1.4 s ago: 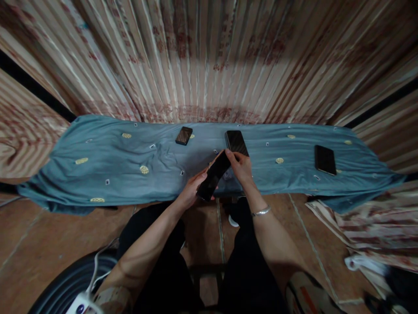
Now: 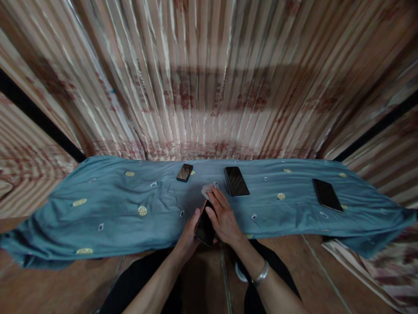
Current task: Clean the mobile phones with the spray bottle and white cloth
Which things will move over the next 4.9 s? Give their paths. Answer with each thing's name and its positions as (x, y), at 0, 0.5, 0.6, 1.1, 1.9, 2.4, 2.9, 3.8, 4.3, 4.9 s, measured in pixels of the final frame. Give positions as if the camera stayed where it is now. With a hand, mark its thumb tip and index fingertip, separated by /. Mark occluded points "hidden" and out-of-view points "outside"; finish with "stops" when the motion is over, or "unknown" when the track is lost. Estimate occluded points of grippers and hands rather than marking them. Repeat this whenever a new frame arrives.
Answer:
black smartphone with rose-gold edge: (206, 223) (205, 214) (205, 218) (205, 216) (196, 204) (204, 212) (199, 200) (189, 198) (190, 205) (191, 226)
small white cloth: (208, 189) (199, 197) (203, 195) (210, 186) (200, 193) (197, 195) (194, 198) (189, 209) (181, 213) (184, 194)
left hand: (203, 208)/(211, 206) (198, 205)/(206, 204) (201, 207)/(208, 206) (203, 209)/(207, 204) (187, 200)/(198, 197) (193, 203)/(207, 197) (184, 200)/(198, 194) (178, 199)/(193, 195) (173, 207)/(192, 202) (185, 219)/(191, 213)
right hand: (207, 208)/(206, 191) (202, 215)/(194, 203) (204, 212)/(198, 199) (210, 202)/(210, 184) (199, 211)/(199, 193) unknown

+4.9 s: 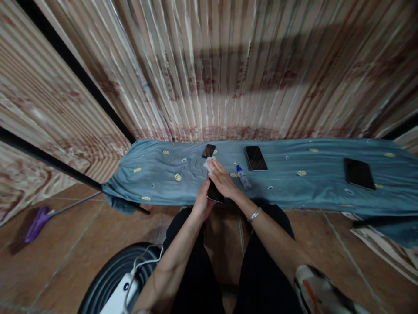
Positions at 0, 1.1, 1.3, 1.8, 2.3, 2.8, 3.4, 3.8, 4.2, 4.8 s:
black smartphone with rose-gold edge: (215, 186) (208, 164) (203, 164) (207, 166) (209, 166) (208, 165) (213, 166) (220, 168) (222, 173) (222, 173)
small white cloth: (209, 164) (213, 170) (209, 175) (214, 175) (209, 173) (208, 173) (209, 169) (216, 160) (223, 153) (223, 154)
left hand: (210, 180)/(215, 177) (202, 167)/(206, 162) (197, 165)/(201, 162) (202, 167)/(206, 164) (201, 168)/(208, 165) (201, 165)/(207, 163) (203, 165)/(212, 167) (215, 169)/(217, 165) (222, 171)/(222, 166) (223, 172)/(224, 168)
right hand: (208, 173)/(206, 162) (216, 169)/(209, 168) (213, 179)/(207, 173) (217, 181)/(212, 176) (212, 178)/(205, 175) (213, 179)/(204, 174) (212, 179)/(203, 173) (218, 171)/(211, 163) (224, 165)/(218, 153) (227, 162)/(223, 151)

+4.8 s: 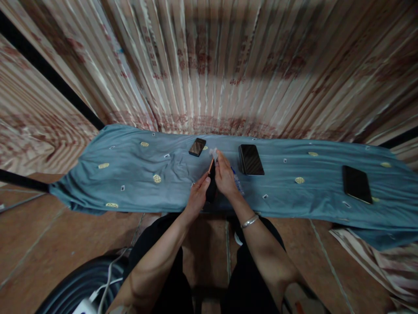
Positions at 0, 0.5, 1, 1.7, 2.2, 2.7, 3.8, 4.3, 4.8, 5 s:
black smartphone with rose-gold edge: (211, 179) (213, 175) (208, 173) (193, 168) (189, 167) (190, 168) (201, 169) (207, 174) (207, 181) (208, 184)
small white cloth: (214, 154) (222, 163) (218, 168) (204, 185) (201, 188) (195, 182) (193, 183) (198, 170) (208, 161) (210, 160)
left hand: (212, 177)/(213, 172) (210, 176)/(213, 171) (202, 171)/(206, 167) (185, 166)/(189, 167) (178, 166)/(186, 163) (177, 165)/(188, 165) (190, 171)/(199, 172) (200, 174)/(205, 169) unknown
right hand: (218, 164)/(214, 150) (220, 160)/(218, 154) (216, 163)/(213, 168) (200, 181)/(205, 190) (204, 186)/(202, 191) (199, 190)/(191, 180) (197, 190)/(187, 175) (203, 177)/(197, 165) (211, 167)/(207, 156) (212, 166)/(207, 154)

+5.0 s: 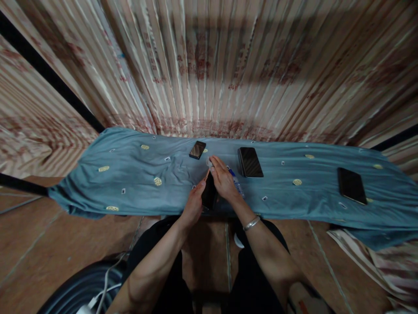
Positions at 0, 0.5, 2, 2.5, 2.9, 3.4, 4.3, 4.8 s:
black smartphone with rose-gold edge: (209, 187) (205, 184) (195, 175) (191, 175) (189, 173) (200, 171) (208, 186) (208, 181)
small white cloth: (210, 163) (212, 162) (186, 184) (193, 185) (195, 185) (194, 176) (211, 161) (218, 159)
left hand: (209, 180)/(214, 178) (201, 176)/(209, 175) (179, 170)/(195, 174) (173, 170)/(194, 170) (171, 168)/(190, 167) (184, 173)/(199, 171) (203, 178)/(211, 175) (201, 177)/(208, 177)
right hand: (213, 168)/(208, 157) (213, 168)/(210, 158) (191, 196)/(180, 189) (195, 192)/(188, 186) (197, 193)/(189, 185) (196, 190)/(189, 176) (211, 167)/(208, 155) (218, 159)/(215, 161)

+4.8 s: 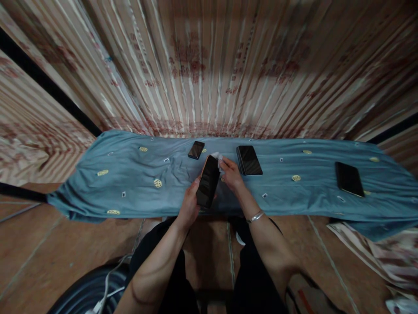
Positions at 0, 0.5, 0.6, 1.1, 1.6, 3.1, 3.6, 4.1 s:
black smartphone with rose-gold edge: (208, 181) (206, 178) (205, 176) (198, 171) (191, 172) (205, 174) (206, 183) (205, 182)
small white cloth: (217, 159) (217, 165) (216, 165) (206, 175) (201, 200) (203, 172) (210, 164) (206, 165)
left hand: (201, 178)/(208, 177) (200, 174)/(205, 173) (199, 174)/(204, 172) (189, 170)/(196, 169) (180, 170)/(188, 168) (193, 172)/(206, 171) (199, 172)/(212, 174) (197, 173)/(207, 173)
right hand: (217, 159)/(214, 161) (216, 161)/(213, 165) (214, 163)/(211, 168) (203, 173)/(203, 181) (197, 192)/(204, 204) (203, 187)/(196, 172) (211, 173)/(208, 160) (207, 177)/(203, 163)

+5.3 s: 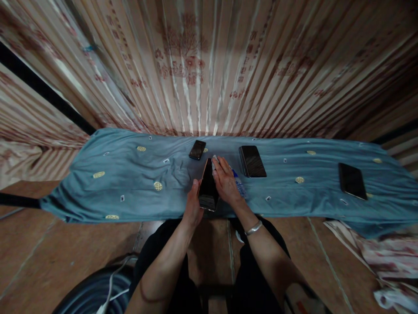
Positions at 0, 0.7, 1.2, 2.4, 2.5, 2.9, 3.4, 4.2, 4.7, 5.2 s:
black smartphone with rose-gold edge: (208, 185) (200, 180) (195, 178) (201, 176) (199, 177) (198, 178) (196, 178) (196, 176) (194, 176) (200, 175)
small white cloth: (214, 162) (211, 169) (205, 178) hidden hidden hidden (194, 192) (193, 189) (199, 191) (209, 188)
left hand: (199, 177)/(210, 177) (186, 176)/(201, 174) (181, 176)/(195, 173) (187, 178)/(199, 177) (185, 177)/(199, 177) (184, 177)/(199, 176) (182, 176)/(198, 172) (186, 177)/(198, 174) (183, 175)/(193, 171) (191, 177)/(198, 173)
right hand: (215, 172)/(212, 158) (212, 177)/(209, 165) (210, 187)/(201, 176) (201, 198)/(188, 184) (199, 201)/(186, 187) (198, 203)/(187, 191) (203, 203)/(193, 192) (199, 199)/(190, 190) (204, 198)/(197, 188) (211, 188)/(207, 181)

